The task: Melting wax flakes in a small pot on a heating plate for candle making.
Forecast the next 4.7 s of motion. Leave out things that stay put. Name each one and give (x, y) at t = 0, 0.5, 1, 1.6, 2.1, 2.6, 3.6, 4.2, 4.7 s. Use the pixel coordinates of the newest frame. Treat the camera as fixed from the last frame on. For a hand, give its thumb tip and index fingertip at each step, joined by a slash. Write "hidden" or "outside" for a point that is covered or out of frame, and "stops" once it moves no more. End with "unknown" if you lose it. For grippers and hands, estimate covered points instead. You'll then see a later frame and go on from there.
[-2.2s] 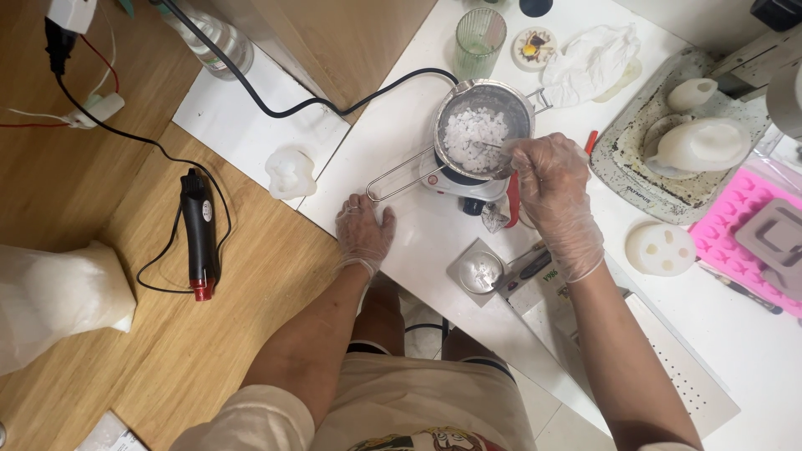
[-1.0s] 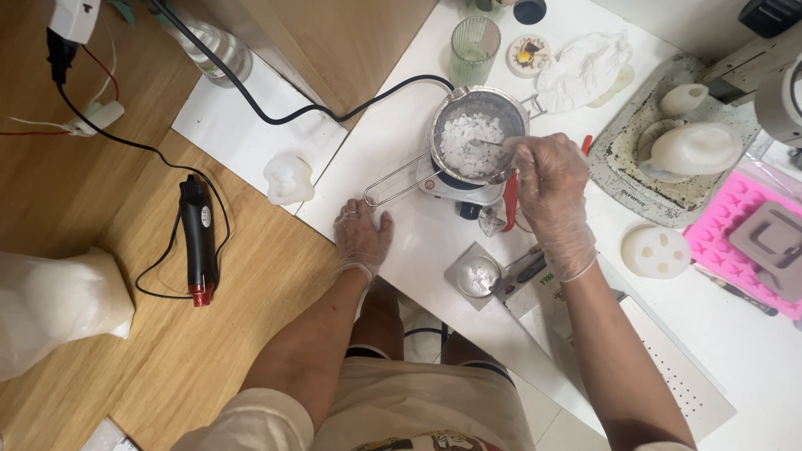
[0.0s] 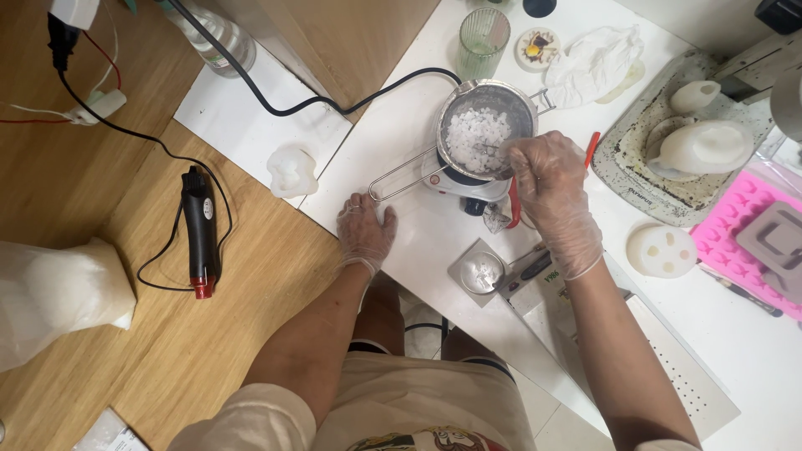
thin metal stirring spoon: (495, 150) (501, 147) (500, 148) (502, 150) (498, 152) (492, 150) (520, 132) (523, 139) (523, 131)
right hand: (508, 152)/(509, 154) (518, 148)/(521, 150) (513, 152)/(517, 156) (515, 151)/(518, 155) (514, 151)/(513, 157) (509, 151)/(509, 152) (554, 132)/(538, 129) (560, 129)/(547, 133) (548, 136)/(537, 128)

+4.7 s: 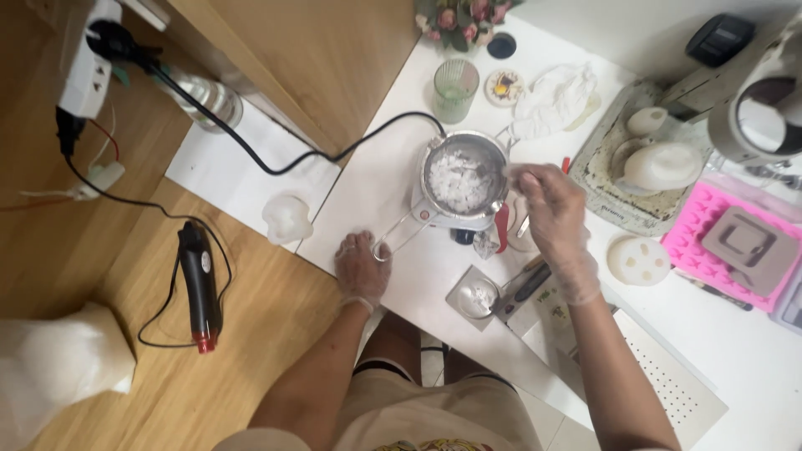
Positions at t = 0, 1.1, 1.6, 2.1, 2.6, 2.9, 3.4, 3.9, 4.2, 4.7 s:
small steel melting pot with wire handle: (465, 174) (444, 141) (445, 140) (443, 152) stops
thin metal stirring spoon: (497, 173) (451, 128) (439, 145) (461, 158) (485, 132) (456, 151) (487, 136) (461, 165) (473, 139) (466, 150)
left hand: (385, 245)/(371, 237) (396, 218)/(390, 211) (396, 214)/(387, 206) (392, 218)/(386, 197) stops
right hand: (520, 176)/(510, 169) (462, 131)/(465, 123) (443, 153)/(448, 143) (481, 146)/(472, 155) (503, 135)/(500, 132) (478, 136)/(466, 141) (508, 135)/(503, 137) (479, 156)/(470, 160) (494, 157)/(492, 141) (483, 157)/(480, 149)

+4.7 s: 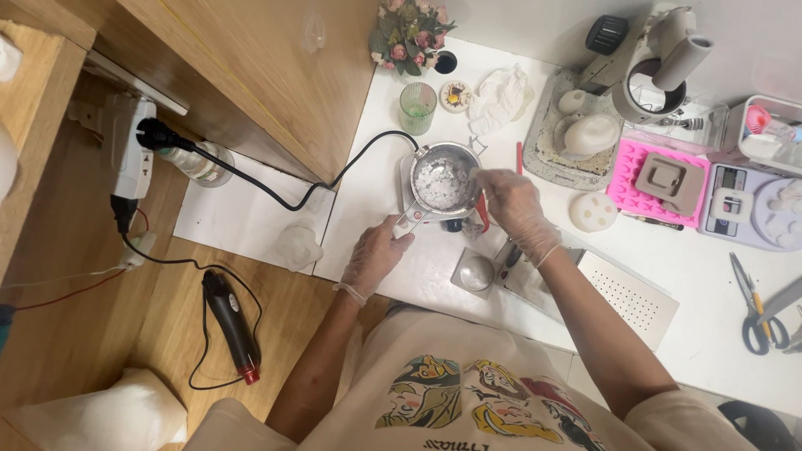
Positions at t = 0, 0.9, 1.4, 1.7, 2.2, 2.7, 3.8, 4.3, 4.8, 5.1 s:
thin metal stirring spoon: (465, 175) (454, 190) (455, 170) (443, 181) (460, 167) (473, 175) (473, 174) (468, 177) stops
right hand: (480, 178)/(475, 173) (469, 185)/(463, 185) (474, 165)/(465, 169) (463, 170)/(452, 172) (473, 168)/(467, 162) (485, 172)/(478, 170) (490, 168)/(478, 170) (484, 171)/(474, 173) stops

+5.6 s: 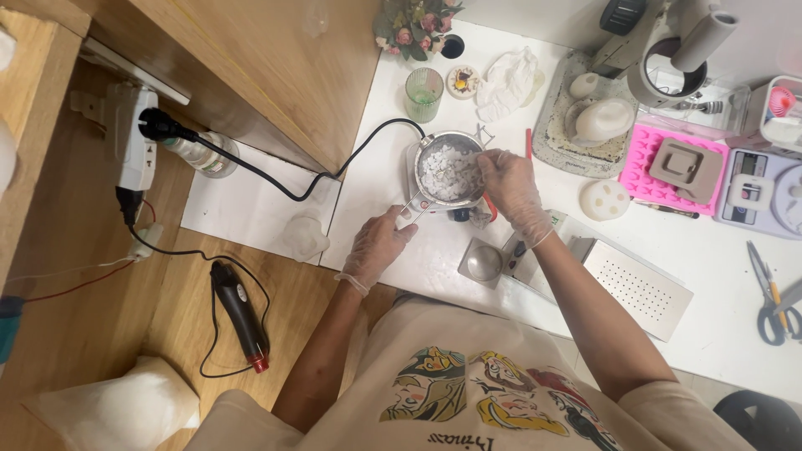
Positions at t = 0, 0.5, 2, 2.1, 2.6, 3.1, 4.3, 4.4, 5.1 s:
left hand: (414, 228)/(403, 213) (415, 228)/(404, 215) (410, 227)/(388, 201) (401, 227)/(378, 203) (358, 276)/(352, 258) (367, 245)/(365, 231) (408, 221)/(386, 203) (413, 219)/(385, 191) (420, 221)/(405, 193)
right hand: (481, 158)/(478, 160) (477, 159)/(475, 159) (488, 161)/(485, 162) (488, 161)/(484, 161) (479, 163)/(474, 161) (477, 168)/(473, 164) (473, 169)/(471, 167) stops

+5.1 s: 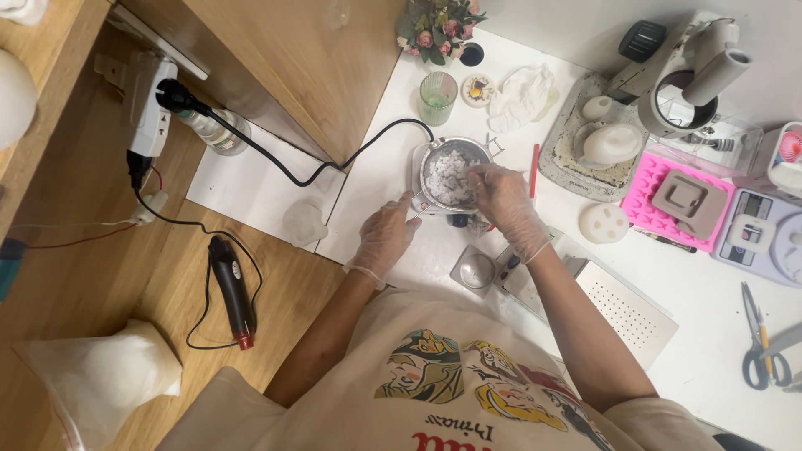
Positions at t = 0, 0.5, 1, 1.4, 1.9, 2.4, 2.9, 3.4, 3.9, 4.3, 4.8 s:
thin metal stirring spoon: (464, 175) (465, 173) (468, 178) (475, 173) (472, 171) (477, 171) (479, 168) (468, 168) (486, 160) (481, 166) (493, 170)
right hand: (473, 177)/(469, 174) (475, 170)/(474, 169) (478, 174)/(477, 170) (481, 169)/(480, 168) (480, 168)/(481, 170) (486, 165)/(488, 167) (488, 162)/(486, 166) (480, 165)/(476, 167) (502, 154)/(499, 155) (492, 167)/(487, 166) (504, 168)/(499, 168)

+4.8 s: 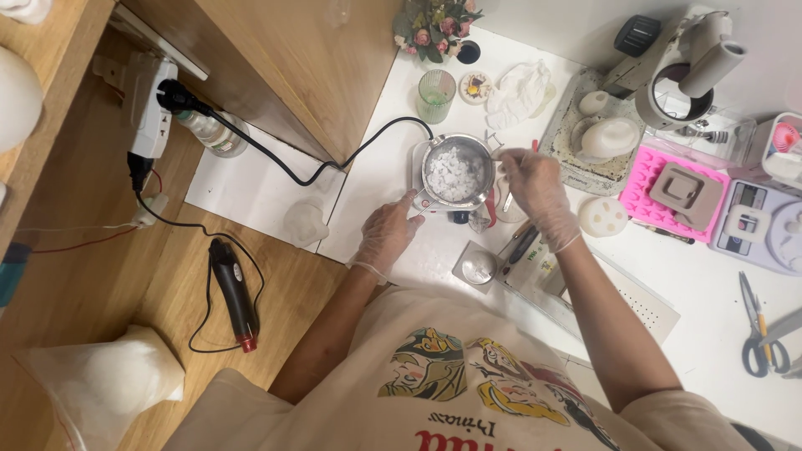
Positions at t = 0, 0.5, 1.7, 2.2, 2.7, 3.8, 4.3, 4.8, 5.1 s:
thin metal stirring spoon: (491, 162) (467, 182) (484, 167) (475, 164) (458, 167) (462, 161) (470, 152) (485, 149) (457, 153)
right hand: (502, 159)/(497, 159) (488, 171)/(476, 174) (500, 154)/(491, 155) (489, 158)/(483, 158) (471, 168)/(463, 163) (473, 160)/(469, 157) (481, 154)/(475, 150) (495, 148)/(490, 151) (469, 151)/(463, 148)

